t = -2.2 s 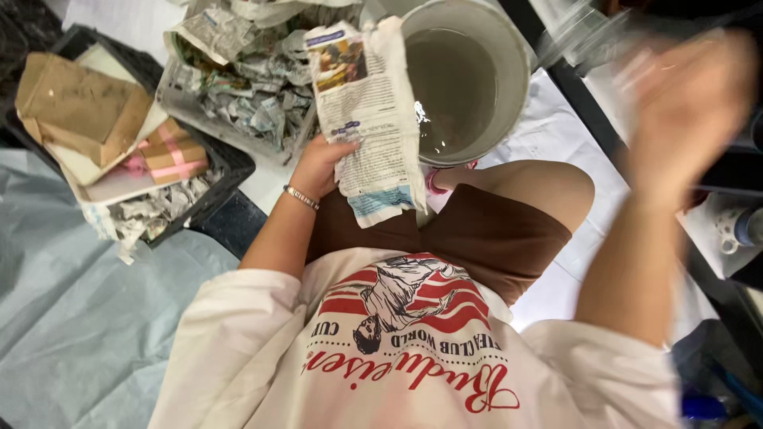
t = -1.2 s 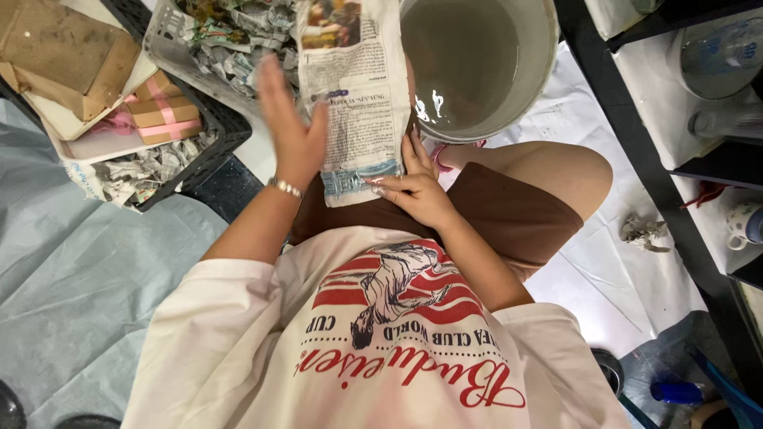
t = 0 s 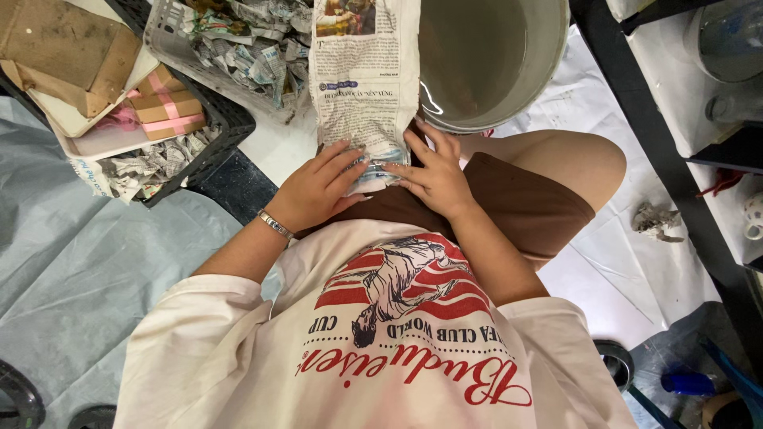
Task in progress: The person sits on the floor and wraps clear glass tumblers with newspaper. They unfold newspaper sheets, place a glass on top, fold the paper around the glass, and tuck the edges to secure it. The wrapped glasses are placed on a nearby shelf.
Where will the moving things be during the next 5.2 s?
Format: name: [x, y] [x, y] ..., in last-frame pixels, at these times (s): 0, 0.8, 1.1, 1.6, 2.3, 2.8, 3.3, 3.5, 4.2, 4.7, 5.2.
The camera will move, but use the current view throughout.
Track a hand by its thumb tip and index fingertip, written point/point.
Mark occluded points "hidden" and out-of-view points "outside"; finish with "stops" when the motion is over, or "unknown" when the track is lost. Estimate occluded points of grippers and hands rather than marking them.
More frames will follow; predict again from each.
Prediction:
newspaper strip with color photo: [365, 88] [374, 84] [371, 83] [364, 81] [371, 110] [372, 128] [373, 109] [365, 85] [358, 78] [363, 83] [370, 102]
left hand: [357, 196]/[363, 166] [359, 172]/[363, 154] [362, 163]/[366, 149] [356, 149]/[358, 140] [347, 158]/[342, 126] [348, 169]/[325, 157] [329, 160]/[319, 155] [361, 176]/[359, 155] [358, 147]/[362, 134] [362, 162]/[363, 131] [361, 160]/[363, 139]
right hand: [399, 185]/[387, 168] [395, 203]/[395, 168] [403, 182]/[398, 166] [392, 186]/[395, 162] [387, 154]/[386, 138] [387, 140]/[388, 134] [386, 137]/[387, 131] [383, 135]/[382, 130] [400, 155]/[401, 126] [392, 134]/[388, 118] [392, 168]/[392, 142]

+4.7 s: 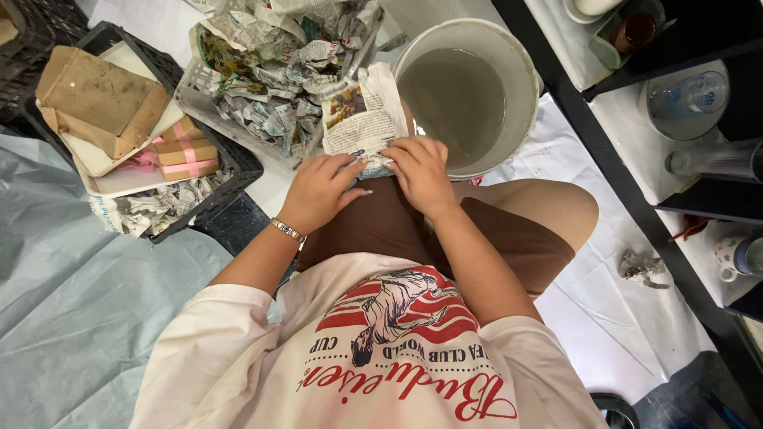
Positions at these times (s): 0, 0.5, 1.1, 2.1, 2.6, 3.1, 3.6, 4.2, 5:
newspaper strip with color photo: [362, 123] [369, 139] [371, 139] [379, 152] [387, 150] [391, 137] [402, 160] [409, 177] [425, 234]
left hand: [362, 192]/[362, 164] [360, 190]/[362, 171] [363, 188]/[366, 166] [366, 178]/[368, 158] [378, 169]/[380, 138] [379, 126]/[378, 94] [387, 171]/[397, 144] [431, 209]/[430, 185] [424, 286]/[445, 250]
right hand: [389, 167]/[385, 153] [389, 197]/[389, 174] [390, 196]/[391, 165] [390, 196]/[392, 170] [390, 170]/[391, 125] [394, 155]/[395, 120] [413, 145]/[416, 140] [455, 180]/[447, 158] [451, 260]/[458, 232]

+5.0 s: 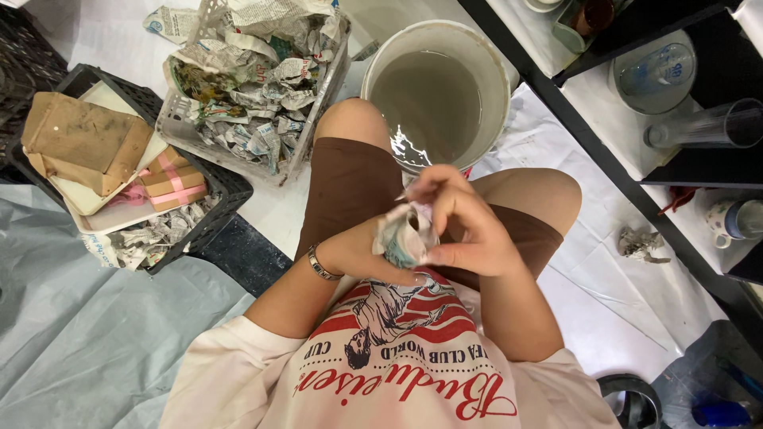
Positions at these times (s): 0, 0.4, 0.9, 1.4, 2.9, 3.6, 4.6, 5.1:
newspaper strip with color photo: [403, 236] [405, 250] [405, 231] [409, 225] [406, 222] [403, 203] [406, 232] [413, 207]
left hand: [413, 286]/[429, 248] [413, 294]/[426, 269] [425, 265]/[437, 221] [404, 235]/[411, 192] [398, 214]/[414, 175] [401, 219]/[399, 160] [421, 254]/[428, 176] [409, 208]/[415, 174]
right hand: [426, 257]/[430, 229] [430, 275]/[422, 262] [439, 236]/[442, 219] [417, 253]/[436, 213] [400, 223]/[412, 215] [434, 200]/[429, 198] [414, 225]/[411, 213] [432, 172]/[433, 178]

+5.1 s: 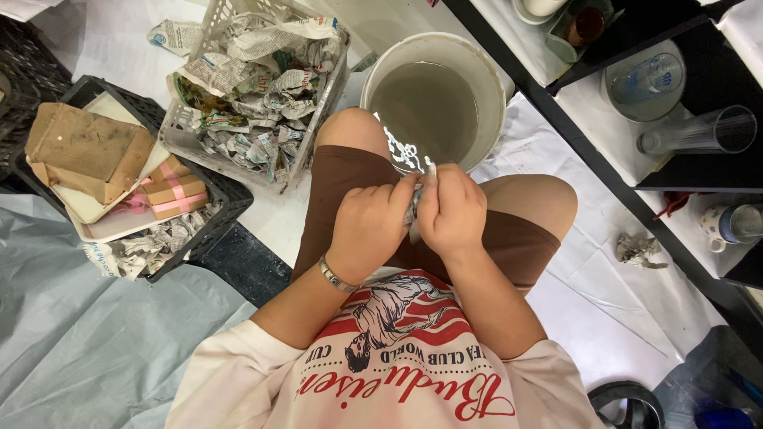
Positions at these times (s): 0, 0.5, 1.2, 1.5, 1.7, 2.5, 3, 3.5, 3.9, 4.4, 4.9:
newspaper strip with color photo: [412, 209] [391, 226] [408, 193] [409, 195] [408, 194] [377, 192] [380, 193] [388, 200] [395, 215] [400, 200] [405, 212]
left hand: [408, 209]/[415, 176] [404, 246]/[400, 233] [409, 190]/[397, 173] [421, 222]/[407, 172] [401, 197]/[408, 186] [342, 153]/[357, 174] [344, 157]/[359, 178] [364, 179]/[364, 188] [390, 219]/[380, 209] [401, 215]/[393, 162] [405, 220]/[403, 196]
right hand: [431, 174]/[432, 179] [403, 213]/[405, 206] [439, 156]/[428, 179] [439, 159]/[426, 173] [432, 163]/[419, 174] [406, 171]/[396, 181] [406, 168]/[406, 184] [407, 169]/[397, 188] [403, 177]/[392, 190] [416, 187]/[428, 192] [412, 191]/[415, 183]

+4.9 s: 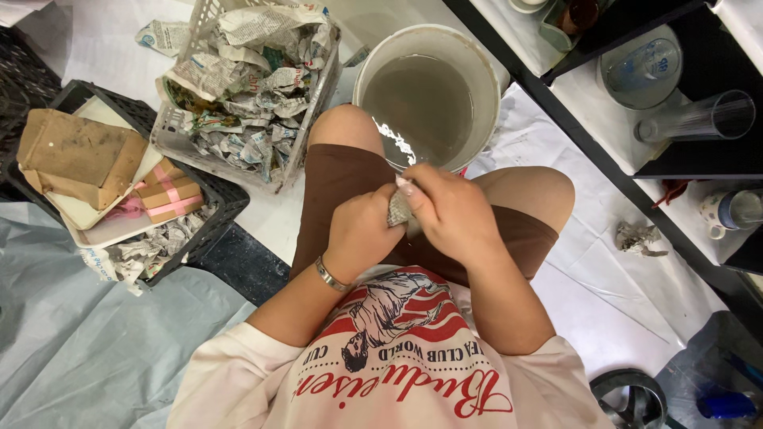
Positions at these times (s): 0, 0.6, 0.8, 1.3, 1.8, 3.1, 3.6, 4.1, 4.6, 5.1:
newspaper strip with color photo: [401, 207] [401, 226] [403, 244] [413, 244] [474, 177] outside hidden hidden hidden hidden
left hand: [401, 216]/[398, 192] [413, 238]/[407, 228] [417, 266]/[415, 258] [422, 257]/[422, 246] [434, 220]/[416, 166] [390, 195]/[388, 177] [386, 196]/[384, 181] [362, 178]/[361, 173] [275, 176]/[260, 174] [258, 169]/[236, 168]
right hand: [407, 187]/[410, 178] [395, 210]/[396, 200] [404, 239]/[410, 234] [413, 228]/[415, 224] [495, 165]/[501, 132] outside unknown

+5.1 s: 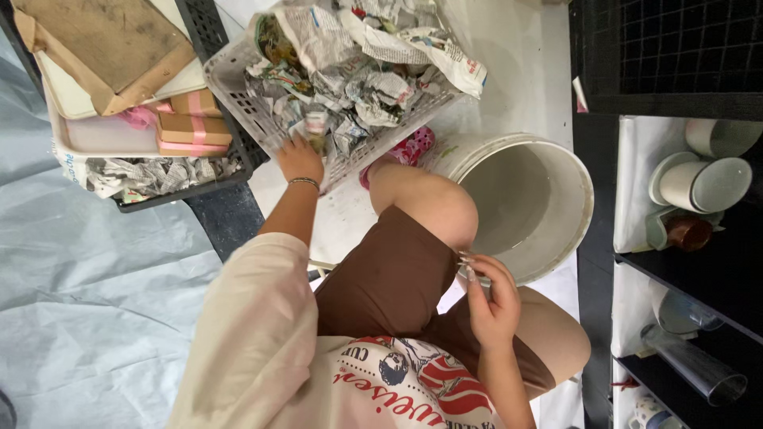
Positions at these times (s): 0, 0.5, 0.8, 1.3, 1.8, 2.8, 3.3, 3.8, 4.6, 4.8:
crumpled newspaper sheet with blue headline: hidden hidden [317, 123] [313, 116] [313, 100] [449, 264] [464, 274] [493, 293] [478, 312] [476, 314]
left hand: [320, 148]/[299, 130] [353, 150]/[360, 139] [342, 146]/[330, 146] [324, 144]/[320, 131] [296, 98]/[289, 110] [422, 300]/[425, 244] [428, 284]/[434, 278] [440, 317]/[441, 305] [462, 341]/[464, 319] [430, 311]/[441, 298]
right hand: [474, 276]/[475, 264] [416, 273]/[414, 257] [397, 270]/[396, 255] [399, 268]/[396, 257] [400, 264]/[397, 253] [447, 285]/[499, 252] [455, 329]/[495, 298] [503, 318]/[496, 305] [512, 338]/[508, 344] [553, 345]/[549, 336]

